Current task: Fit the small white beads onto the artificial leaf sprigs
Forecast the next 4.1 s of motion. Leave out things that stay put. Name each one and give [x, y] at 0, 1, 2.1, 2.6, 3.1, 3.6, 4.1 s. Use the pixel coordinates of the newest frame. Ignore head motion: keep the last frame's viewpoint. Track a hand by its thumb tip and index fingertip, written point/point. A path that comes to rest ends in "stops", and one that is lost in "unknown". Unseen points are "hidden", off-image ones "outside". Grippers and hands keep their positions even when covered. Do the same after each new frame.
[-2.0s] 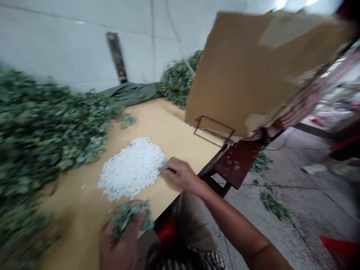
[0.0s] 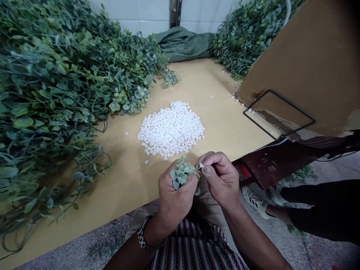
green artificial leaf sprig: [183, 173] [183, 173] [189, 177] [191, 180] [190, 181] [175, 177] [178, 178]
small white bead: [201, 165] [199, 170] [201, 175] [205, 180] [203, 179] [179, 186] [182, 190]
left hand: [192, 174]/[191, 180] [196, 173]/[192, 181] [199, 177]/[198, 187] [207, 186]/[198, 181] [197, 175]/[193, 180] [185, 167]/[182, 166] [189, 166]/[187, 168]
right hand: [203, 166]/[205, 168] [203, 171]/[202, 175] [203, 176]/[206, 184] [209, 169]/[206, 168] [199, 169]/[196, 171] [201, 144]/[198, 146] [203, 153]/[205, 157]

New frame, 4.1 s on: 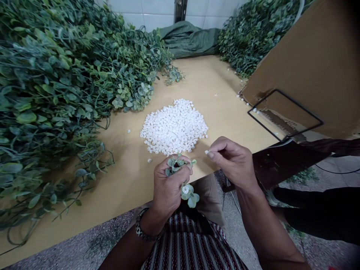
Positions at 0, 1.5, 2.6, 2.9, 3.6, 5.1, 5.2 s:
green artificial leaf sprig: [181, 177] [188, 175] [188, 175] [191, 178] [193, 180] [185, 189] [185, 189]
small white bead: [185, 190] [201, 200] [195, 202] [198, 208] [199, 210] [187, 218] [186, 218]
small white bead: [206, 152] [202, 164] [200, 164] [204, 170] [207, 173] [200, 182] [200, 181]
small white bead: hidden hidden hidden hidden hidden [198, 151] [201, 160]
left hand: [192, 166]/[190, 167] [194, 170]/[197, 176] [202, 173]/[196, 177] [203, 174]/[197, 183] [204, 181]/[197, 186] [186, 169]/[187, 175] [187, 169]/[188, 176]
right hand: [206, 152]/[208, 156] [205, 166]/[204, 169] [206, 168]/[205, 163] [204, 172]/[201, 172] [207, 176]/[205, 178] [200, 152]/[198, 155] [200, 160]/[201, 162]

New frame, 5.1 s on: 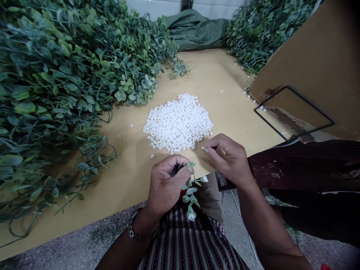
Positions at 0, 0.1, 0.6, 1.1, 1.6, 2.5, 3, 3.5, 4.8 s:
green artificial leaf sprig: [189, 186] [190, 187] [194, 189] [191, 188] [191, 187] [193, 185] [194, 185] [201, 187] hidden
small white bead: [205, 179] [205, 179] [208, 184] [207, 183] [207, 183] [208, 187] [208, 187] [215, 199] hidden
small white bead: [203, 148] [206, 157] [205, 168] [202, 168] [201, 166] [200, 168] [199, 168] [209, 169] hidden
left hand: [191, 166]/[191, 172] [192, 166]/[193, 173] [200, 172]/[201, 177] [195, 170]/[197, 178] [192, 170]/[195, 178] [191, 172]/[197, 180] [191, 171]/[197, 179] [205, 177]/[210, 176] [70, 186]/[83, 177]
right hand: [205, 149]/[203, 152] [206, 157]/[207, 159] [205, 170]/[208, 171] [203, 170]/[204, 172] [202, 169]/[203, 172] [202, 172]/[200, 174] [200, 172]/[198, 174] [210, 172]/[211, 174] [112, 162]/[93, 157]

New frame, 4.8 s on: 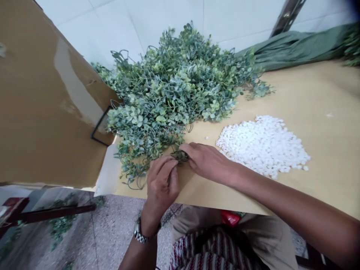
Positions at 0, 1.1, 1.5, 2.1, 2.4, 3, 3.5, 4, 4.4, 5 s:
green artificial leaf sprig: [179, 155] [229, 181] [241, 190] [236, 196] [233, 194] [250, 214] [218, 186] [253, 194] [263, 193] [265, 188]
small white bead: hidden hidden hidden hidden hidden hidden hidden [270, 195] [281, 196] [284, 194]
left hand: [173, 166]/[180, 163] [237, 186]/[230, 175] [246, 187]/[235, 185] [253, 199]/[244, 197] [246, 194]/[241, 198] [246, 213]/[256, 227] [234, 191]/[225, 191] [274, 198]/[256, 200] [280, 198]/[269, 204] [278, 193]/[270, 198]
right hand: [193, 159]/[181, 151] [245, 199]/[242, 193] [256, 212]/[254, 215] [244, 213]/[235, 202] [255, 222]/[248, 207] [261, 195]/[252, 198] [229, 167]/[227, 174] [270, 194]/[271, 199] [281, 197]/[286, 202] [284, 197]/[287, 200]

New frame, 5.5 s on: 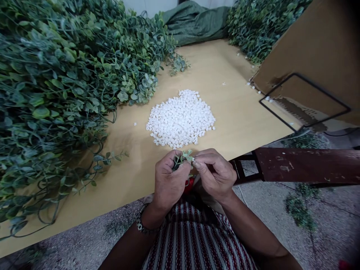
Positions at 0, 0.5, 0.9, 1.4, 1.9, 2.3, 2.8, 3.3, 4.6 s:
green artificial leaf sprig: [184, 159] [186, 160] [188, 162] [188, 170] [186, 168] [184, 168] [182, 166] [180, 166] [186, 166]
small white bead: [193, 160] [195, 161] [196, 166] [199, 173] [197, 175] [195, 172] [192, 170] [189, 168] [198, 171]
small white bead: hidden hidden hidden hidden hidden hidden hidden [195, 142] [197, 155]
left hand: [190, 160]/[186, 167] [193, 158]/[187, 166] [199, 162]/[192, 169] [197, 164]/[196, 172] [191, 160]/[193, 162] [188, 159]/[188, 164] [188, 156]/[184, 161] [188, 155]/[183, 159] [189, 161]/[189, 165]
right hand: [195, 162]/[192, 165] [195, 164]/[192, 166] [202, 160]/[201, 155] [200, 161]/[198, 164] [198, 144]/[196, 150] [197, 144]/[193, 146] [195, 145]/[193, 149] [198, 144]/[196, 149] [200, 158]/[198, 159]

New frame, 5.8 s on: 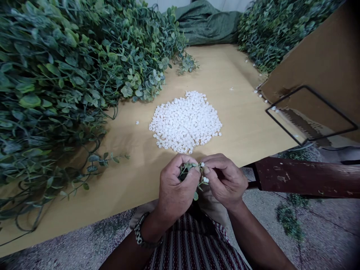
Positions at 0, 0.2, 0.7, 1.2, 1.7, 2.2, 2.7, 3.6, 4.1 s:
green artificial leaf sprig: [192, 174] [196, 179] [198, 180] [201, 183] [202, 183] [198, 186] [199, 181] [206, 181] [206, 178]
small white bead: [202, 164] [207, 166] hidden hidden hidden [214, 184] [214, 180] [220, 181] [220, 180]
left hand: [197, 168]/[197, 170] [193, 170]/[190, 167] [199, 170]/[197, 175] [198, 174]/[197, 173] [205, 179]/[208, 185] [194, 170]/[194, 178] [195, 168]/[195, 173] [204, 170]/[208, 179] [204, 169]/[206, 180]
right hand: [204, 168]/[203, 169] [207, 169]/[206, 172] [206, 170]/[202, 170] [207, 175]/[203, 177] [212, 176]/[210, 182] [200, 152]/[196, 154] [196, 154]/[192, 158] [209, 164]/[212, 168] [209, 164]/[213, 168]

